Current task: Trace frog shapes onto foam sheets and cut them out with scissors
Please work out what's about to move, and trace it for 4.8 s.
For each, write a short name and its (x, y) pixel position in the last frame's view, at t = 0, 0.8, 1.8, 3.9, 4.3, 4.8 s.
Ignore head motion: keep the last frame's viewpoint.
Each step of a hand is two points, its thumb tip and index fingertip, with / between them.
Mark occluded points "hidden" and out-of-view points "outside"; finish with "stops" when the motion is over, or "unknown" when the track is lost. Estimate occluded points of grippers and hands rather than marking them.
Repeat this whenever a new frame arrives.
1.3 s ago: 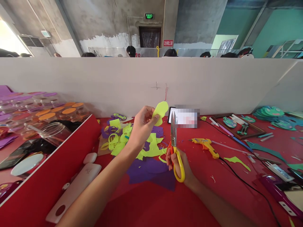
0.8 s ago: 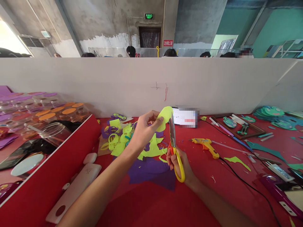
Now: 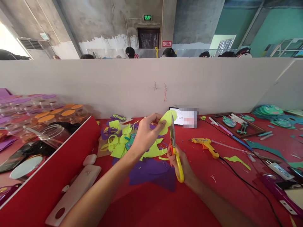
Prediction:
yellow and red handled scissors: (174, 149) (176, 148) hidden (183, 140) (169, 140) (167, 137)
lime green rounded foam cutout: (167, 121) (167, 123) (169, 124) (152, 135) (147, 139) (144, 136)
left hand: (166, 121)/(165, 126) (165, 123)/(164, 128) (166, 124)/(165, 130) (151, 135)/(150, 137) (145, 136)/(142, 145) (143, 137)/(140, 139)

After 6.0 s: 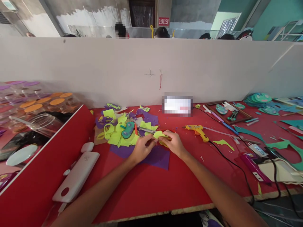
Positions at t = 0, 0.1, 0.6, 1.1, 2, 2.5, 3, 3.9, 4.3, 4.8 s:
lime green rounded foam cutout: (160, 135) (162, 130) (165, 127) (167, 127) (154, 150) (155, 145) (155, 146) (159, 142) (159, 139) (157, 136)
left hand: (157, 140)/(156, 142) (159, 144)/(159, 144) (157, 142)/(156, 144) (160, 153)/(152, 147) (156, 141)/(155, 144) (147, 134)/(151, 132) (153, 138)/(155, 133) (156, 142)/(155, 140) (154, 139)/(152, 141) (152, 135)/(149, 138)
right hand: (159, 135)/(159, 136) (162, 132)/(162, 136) (165, 129)/(166, 135) (168, 128)/(169, 129) (157, 145)/(158, 146) (158, 140)/(160, 143) (159, 141)/(160, 143) (162, 134)/(160, 138) (165, 132)/(162, 133) (164, 133)/(163, 133)

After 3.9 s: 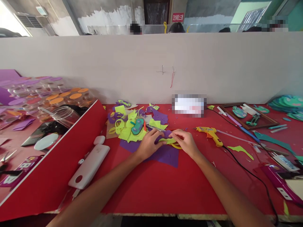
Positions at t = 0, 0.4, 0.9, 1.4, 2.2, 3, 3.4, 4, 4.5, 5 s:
lime green rounded foam cutout: (168, 141) (168, 138) (166, 135) (166, 136) (167, 137) (166, 136) (167, 135) (166, 142) (165, 142) (164, 140)
left hand: (165, 141)/(164, 138) (163, 138)/(161, 139) (161, 133)/(158, 136) (161, 135)/(159, 137) (161, 135)/(158, 136) (159, 132)/(161, 131) (158, 130)/(160, 130) (165, 140)/(163, 138) (166, 139)/(164, 140) (164, 138)/(162, 140)
right hand: (172, 134)/(169, 137) (175, 131)/(172, 132) (174, 133)/(173, 132) (172, 133)/(172, 129) (172, 134)/(172, 133) (172, 133)/(172, 134) (173, 132)/(173, 134) (167, 138)/(167, 138) (167, 139)/(166, 139) (178, 128)/(175, 133)

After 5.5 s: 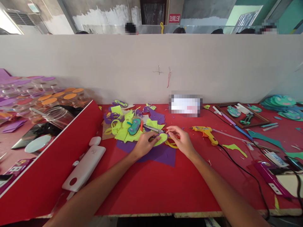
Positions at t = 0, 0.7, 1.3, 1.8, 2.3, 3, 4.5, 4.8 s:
right hand: (169, 133)/(167, 130) (173, 130)/(178, 140) (168, 134)/(169, 135) (169, 134)/(168, 137) (169, 135)/(169, 137) (171, 134)/(171, 136) (176, 131)/(176, 133) (170, 133)/(171, 128)

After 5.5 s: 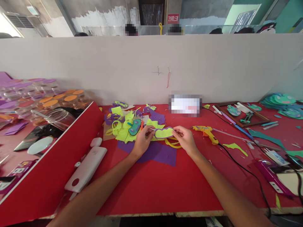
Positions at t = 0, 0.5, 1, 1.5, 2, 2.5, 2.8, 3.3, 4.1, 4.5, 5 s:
yellow and red handled scissors: (165, 136) (165, 136) (165, 136) (162, 133) (169, 123) (174, 123) (174, 125) (181, 128) (173, 129) (170, 131) (171, 132)
lime green rounded foam cutout: (164, 133) (196, 144) (198, 146) (201, 150) stops
purple rounded foam cutout: (164, 132) (196, 144) (198, 146) (201, 150) stops
small purple foam scrap: hidden hidden hidden hidden hidden (164, 133) (164, 133) (167, 134) (155, 130) (153, 100) (164, 107)
jagged lime green foam offcut: hidden (158, 137) (158, 137) (158, 137) (159, 137) (155, 126) (149, 120) stops
left hand: (155, 132)/(155, 130) (153, 132)/(154, 131) (153, 132)/(155, 133) (154, 133)/(156, 134) (157, 140)/(159, 134) (145, 128)/(148, 124) (123, 123)/(128, 117) (162, 143)/(168, 141) (150, 127)/(150, 128) (150, 106)/(149, 110) (161, 112)/(159, 118)
right hand: (172, 131)/(173, 132) (207, 143)/(208, 143) (178, 141)/(180, 140) (171, 137)/(172, 136) (172, 130)/(177, 129) (169, 131)/(180, 136) (169, 131)/(179, 136) (173, 128)/(183, 134) (173, 132)/(168, 139) (168, 135)/(166, 146) (166, 137)/(169, 147)

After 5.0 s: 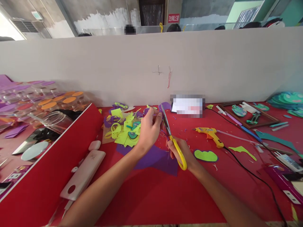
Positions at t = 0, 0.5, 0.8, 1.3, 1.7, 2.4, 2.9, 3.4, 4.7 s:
yellow and red handled scissors: (171, 137) (172, 137) (171, 137) (165, 144) (164, 144) (172, 135) (172, 135) (172, 135) (170, 137)
small purple foam scrap: (164, 108) (166, 109) (166, 109) (157, 117) (158, 119) (150, 112) (151, 108) (154, 107) (157, 105)
left hand: (162, 113)/(159, 120) (163, 116)/(160, 123) (161, 114)/(157, 123) (162, 113)/(168, 109) (163, 115)/(160, 116) (151, 109)/(149, 111) (150, 113)/(155, 106) (150, 108)/(151, 112) (156, 107)/(154, 113)
right hand: (167, 140)/(170, 150) (165, 140)/(172, 150) (165, 141)/(172, 149) (163, 149)/(165, 158) (158, 151)/(166, 159) (172, 137)/(168, 147) (168, 138)/(168, 145) (167, 138)/(171, 144) (165, 141)/(168, 145)

